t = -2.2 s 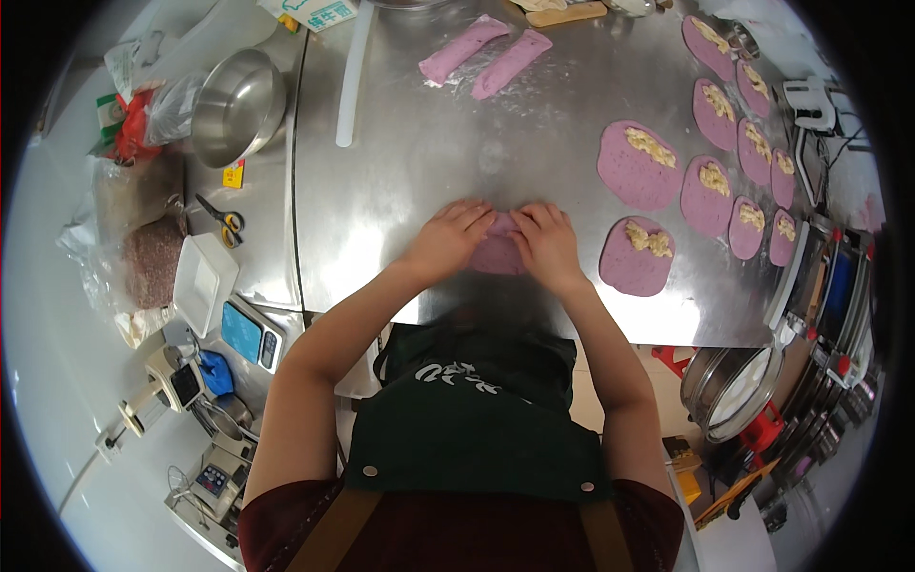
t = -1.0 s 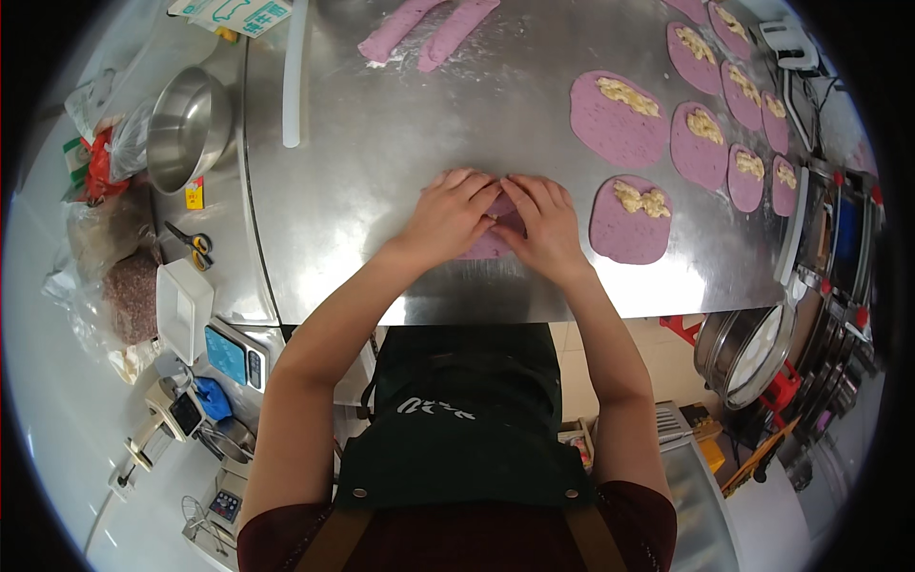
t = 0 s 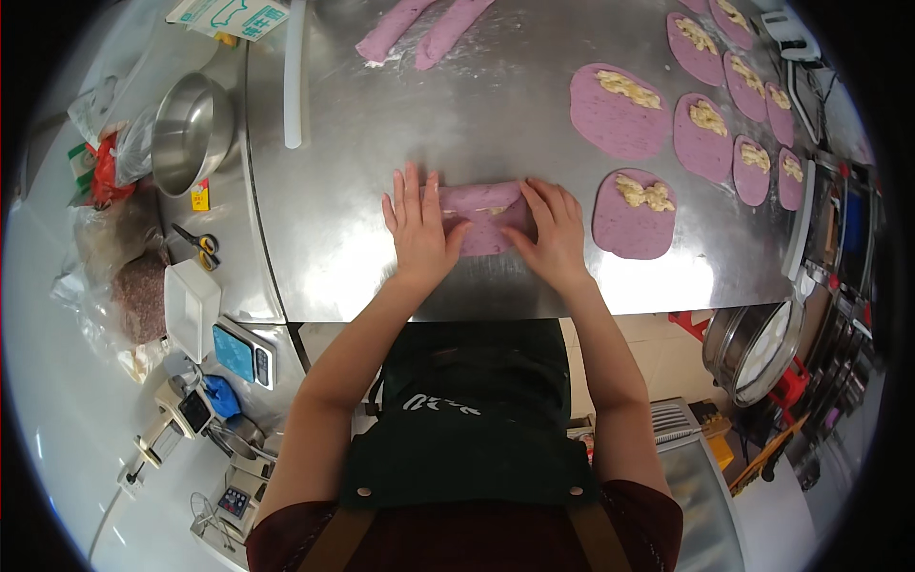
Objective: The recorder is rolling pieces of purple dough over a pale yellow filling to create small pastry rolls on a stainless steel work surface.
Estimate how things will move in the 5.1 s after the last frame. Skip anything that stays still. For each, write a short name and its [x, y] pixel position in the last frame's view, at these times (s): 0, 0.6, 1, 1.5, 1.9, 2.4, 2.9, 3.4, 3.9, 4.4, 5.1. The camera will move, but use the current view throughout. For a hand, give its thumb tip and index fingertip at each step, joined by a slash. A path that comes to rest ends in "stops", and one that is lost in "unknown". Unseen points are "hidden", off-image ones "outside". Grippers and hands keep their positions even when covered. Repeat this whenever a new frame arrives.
left hand: [467, 224]/[432, 172] [475, 222]/[483, 197] [444, 235]/[429, 194] [436, 213]/[432, 172] [450, 208]/[459, 182] [453, 209]/[459, 181] [456, 220]/[462, 184] [444, 207]/[460, 183] [441, 224]/[458, 202] [460, 233]/[470, 196] [466, 240]/[471, 202]
right hand: [509, 230]/[523, 182] [513, 241]/[535, 199] [522, 235]/[540, 196] [511, 208]/[520, 169] [487, 209]/[482, 185] [482, 209]/[480, 185] [489, 220]/[485, 186] [508, 204]/[498, 178] [521, 227]/[510, 211] [494, 228]/[489, 201] [491, 236]/[485, 208]

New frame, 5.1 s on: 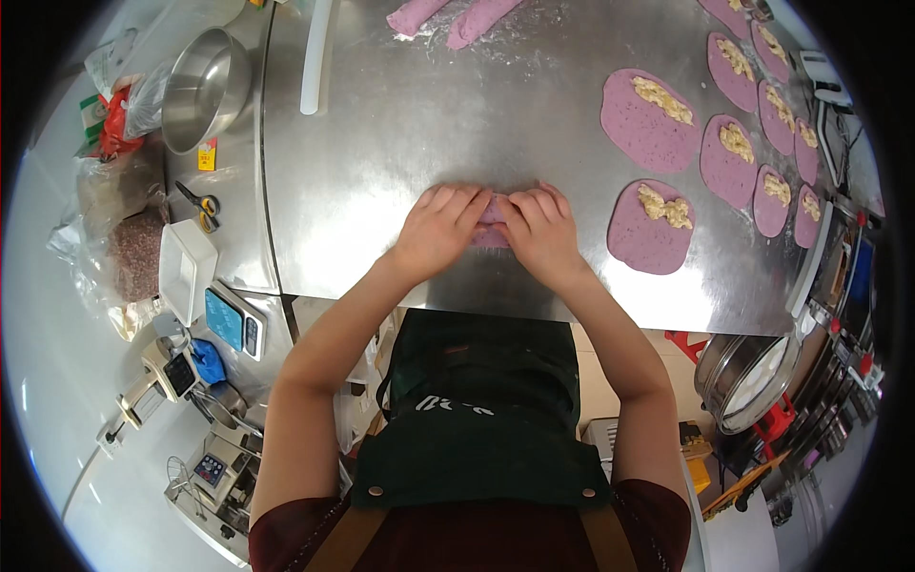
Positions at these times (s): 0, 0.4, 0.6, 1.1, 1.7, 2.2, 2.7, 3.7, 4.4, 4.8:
purple dough piece with filling: [489, 219] [489, 219] [489, 218] [496, 218] [497, 224] [486, 226] [485, 232] [482, 248] [488, 260] [489, 267]
left hand: [476, 229]/[486, 190] [475, 243]/[480, 200] [481, 230]/[487, 182] [488, 241]/[493, 190] [489, 253]/[496, 200] [474, 256]/[482, 213] [477, 266]/[484, 218] [464, 285]/[472, 241] [473, 292]/[483, 249] [467, 280]/[467, 240]
right hand: [502, 228]/[501, 199] [506, 235]/[504, 203] [499, 224]/[499, 188] [509, 238]/[520, 192] [501, 251]/[510, 198] [496, 252]/[494, 216] [495, 264]/[492, 227] [497, 283]/[493, 248] [498, 288]/[497, 251] [509, 283]/[520, 246]

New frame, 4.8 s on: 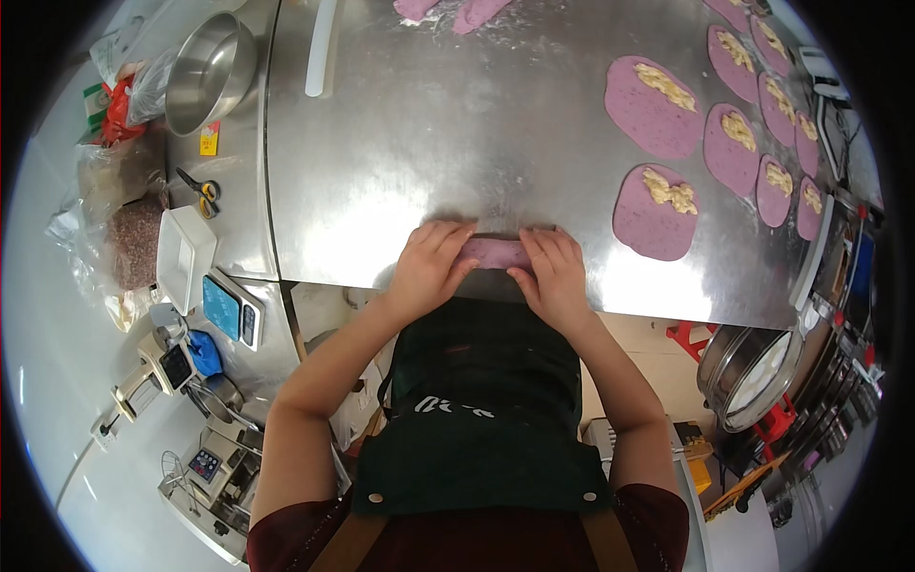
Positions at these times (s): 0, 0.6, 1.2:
left hand: [470, 267]/[471, 225] [467, 288]/[477, 248] [472, 265]/[481, 236]
right hand: [513, 270]/[524, 232] [499, 289]/[506, 252] [505, 273]/[508, 235]

